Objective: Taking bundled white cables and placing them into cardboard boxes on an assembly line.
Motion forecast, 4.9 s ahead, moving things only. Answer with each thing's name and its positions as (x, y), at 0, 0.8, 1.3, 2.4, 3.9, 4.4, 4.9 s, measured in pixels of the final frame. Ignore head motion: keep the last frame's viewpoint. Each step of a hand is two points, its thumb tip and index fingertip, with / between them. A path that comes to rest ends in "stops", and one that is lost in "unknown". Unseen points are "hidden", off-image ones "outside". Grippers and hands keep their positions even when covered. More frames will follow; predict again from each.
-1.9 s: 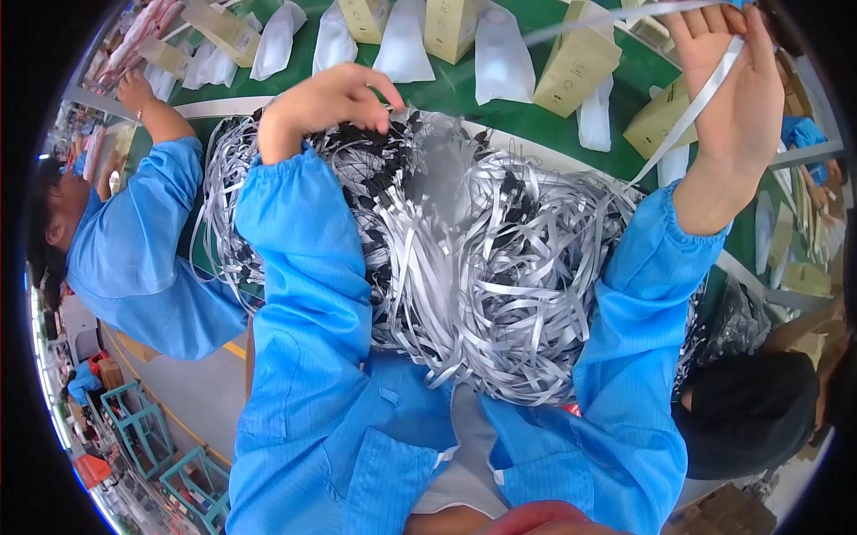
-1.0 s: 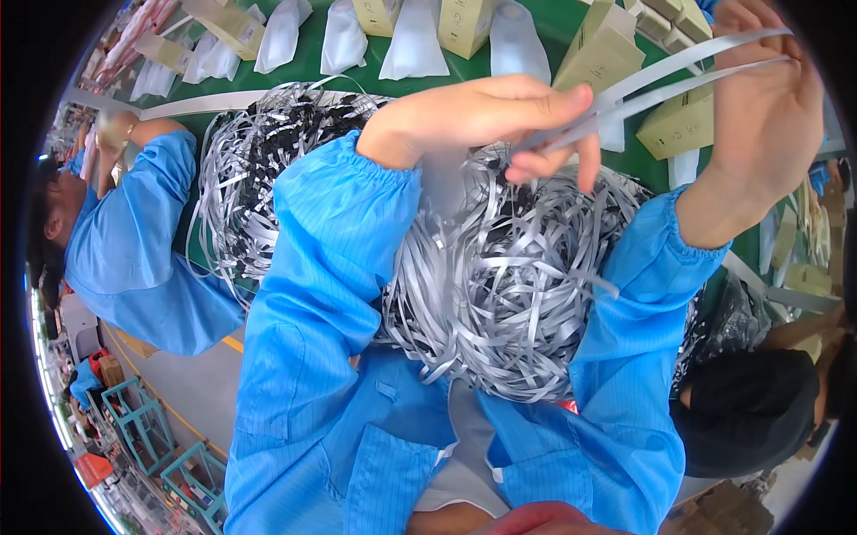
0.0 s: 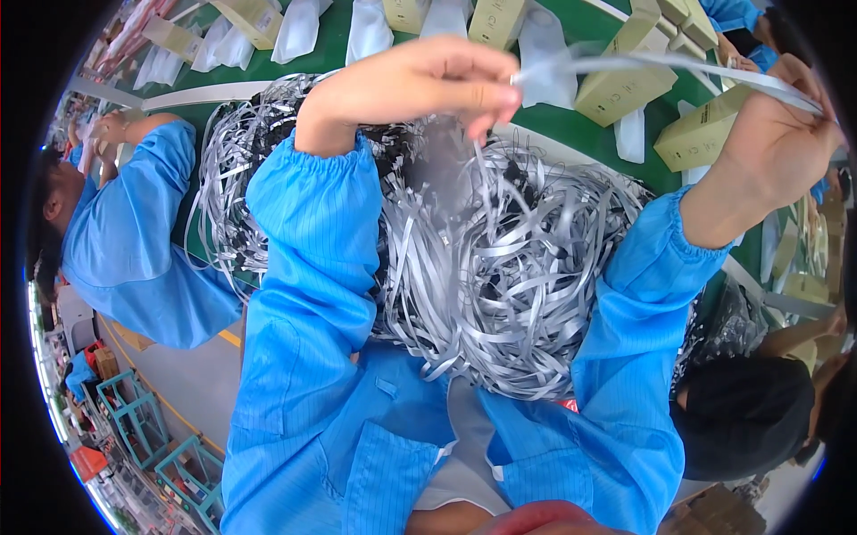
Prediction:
silver-white flat cable: (663, 62) (633, 57) (485, 140) (496, 120) (503, 65) (579, 36) (602, 79)
open tan cardboard box: (627, 76) (627, 76) (627, 76) (676, 75) (698, 89) stops
left hand: (522, 103)/(519, 125) (476, 94)/(482, 122) (423, 65)/(425, 83) (426, 79)/(422, 97) (536, 78)/(552, 43) (573, 45)/(582, 75) (590, 140)/(556, 161)

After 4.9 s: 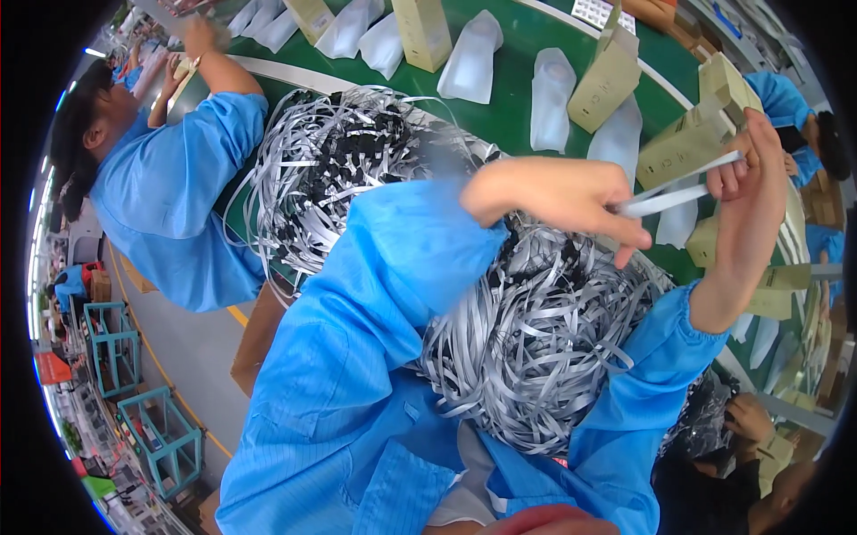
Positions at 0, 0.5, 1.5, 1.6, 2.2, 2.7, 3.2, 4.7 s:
silver-white flat cable: (669, 191) (542, 90) (790, 173) (775, 171) (760, 166) hidden hidden hidden
silver-white flat cable: hidden hidden hidden hidden hidden (584, 179) (661, 125) (726, 226)
left hand: (644, 242)/(607, 248) (517, 20)/(568, 37) (603, 226)/(606, 204) (589, 237)/(596, 217) (587, 217)/(594, 211) (573, 70)/(573, 73) outside (677, 186)/(694, 170)
right hand: (760, 131)/(745, 111) (599, 136)/(589, 109) (812, 189)/(815, 184) (797, 178)/(800, 177) (767, 161)/(765, 158) (595, 146)/(570, 101) (697, 164)/(691, 169) (833, 213)/(816, 130)

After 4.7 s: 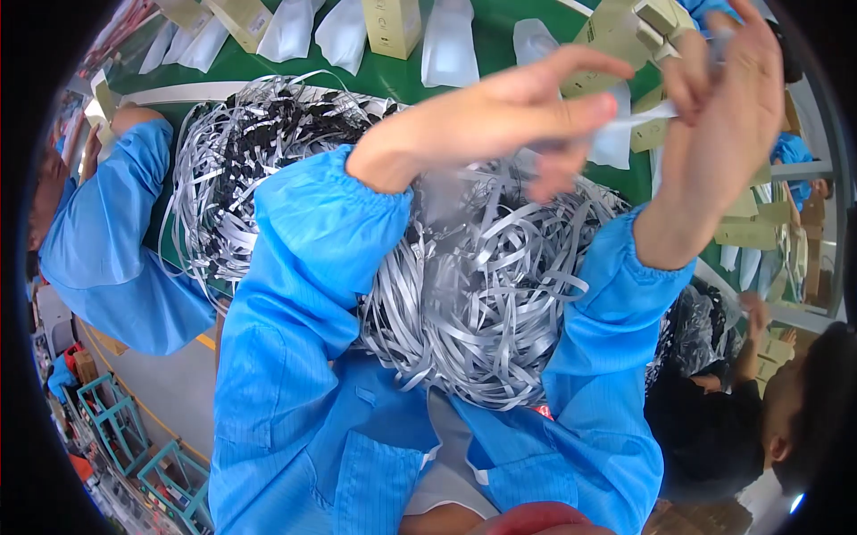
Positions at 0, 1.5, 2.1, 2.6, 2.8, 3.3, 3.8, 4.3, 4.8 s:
silver-white flat cable: (656, 112) (741, 91) (678, 65) (695, 78) (696, 68) (711, 76) (707, 89) hidden hidden
silver-white flat cable: hidden hidden (481, 170) (487, 166) (483, 162) (497, 147) (516, 154) (336, 13) (672, 102)
left hand: (584, 82)/(608, 67) (501, 207)/(496, 181) (470, 158)/(466, 153) (469, 149)/(461, 144) (472, 144)/(466, 141) (489, 118)/(477, 113) (505, 113)/(497, 107) outside (527, 92)/(516, 110)

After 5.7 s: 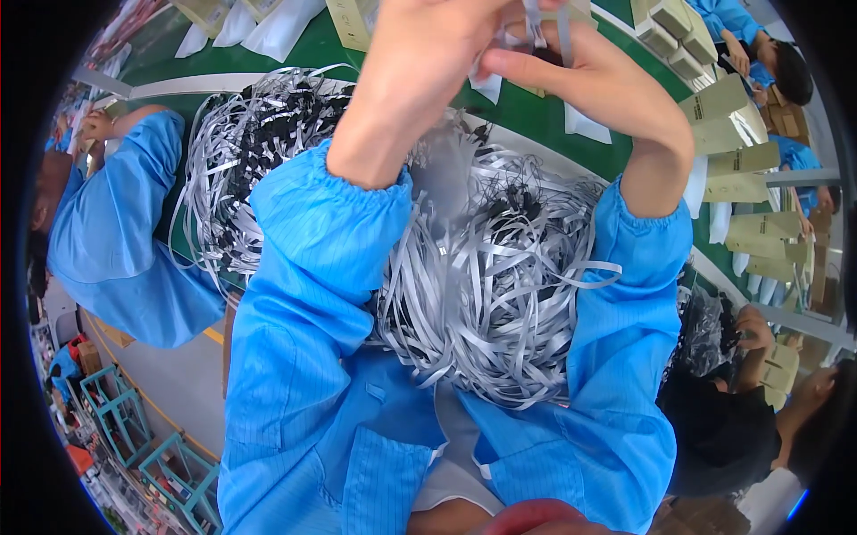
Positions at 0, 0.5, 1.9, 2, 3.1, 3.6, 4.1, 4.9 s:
silver-white flat cable: (542, 29) (628, 27) hidden hidden hidden hidden hidden hidden
silver-white flat cable: hidden hidden (527, 160) (528, 161) (690, 141) (670, 87) (622, 54) (535, 26)
left hand: outside (566, 24)/(556, 8) (542, 73)/(545, 74) (539, 50)/(542, 53) (135, 22)/(144, 12) (389, 53)/(387, 59) (585, 114)/(583, 112) outside
right hand: (503, 40)/(497, 32) outside outside outside (783, 75)/(760, 42) unknown

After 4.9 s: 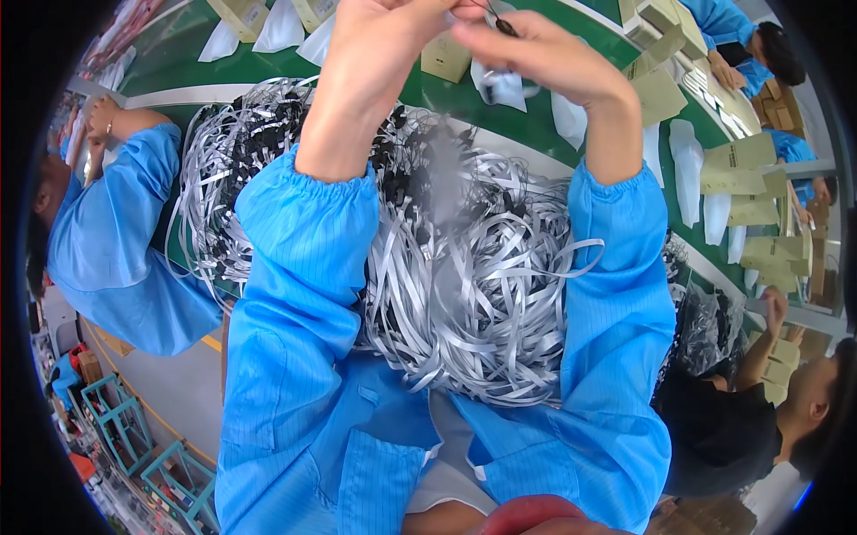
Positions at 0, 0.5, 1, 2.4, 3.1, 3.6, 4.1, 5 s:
silver-white flat cable: (502, 27) (542, 9) (592, 13) hidden hidden hidden hidden hidden
silver-white flat cable: hidden hidden hidden hidden (536, 178) (466, 132) (367, 102) (676, 113)
open tan cardboard box: (446, 53) (446, 53) (446, 53) (512, 54) (539, 48) (755, 252) stops
left hand: outside (477, 1)/outside (507, 32)/outside (511, 71)/(480, 30) (527, 168)/(534, 153) outside/(439, 4) (139, 38)/(153, 10) (410, 113)/(429, 89)
right hand: (449, 64)/(467, 61) outside outside (530, 9)/(527, 1) (573, 12)/(575, 6) (458, 28)/(457, 47) (466, 234)/(460, 240) (785, 50)/(780, 54)

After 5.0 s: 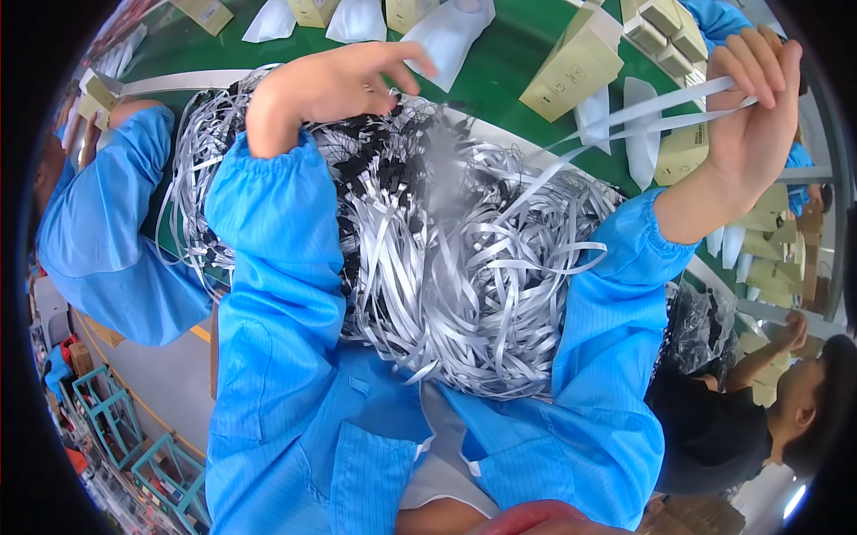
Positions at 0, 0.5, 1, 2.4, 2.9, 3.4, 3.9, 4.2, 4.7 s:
silver-white flat cable: (676, 107) (638, 61) (485, 22) outside hidden hidden hidden hidden hidden
pile of silver-white cables: (462, 278) (462, 278) (462, 278) (462, 278) (462, 278) (462, 278) (462, 278) (536, 291) (524, 259)
left hand: (405, 100)/(424, 77) (570, 134)/(577, 136) outside (479, 65)/(455, 66) (463, 72)/(443, 72) (438, 4)/(436, 8) (339, 342)/(303, 300) (363, 309)/(328, 258) (373, 296)/(358, 241)

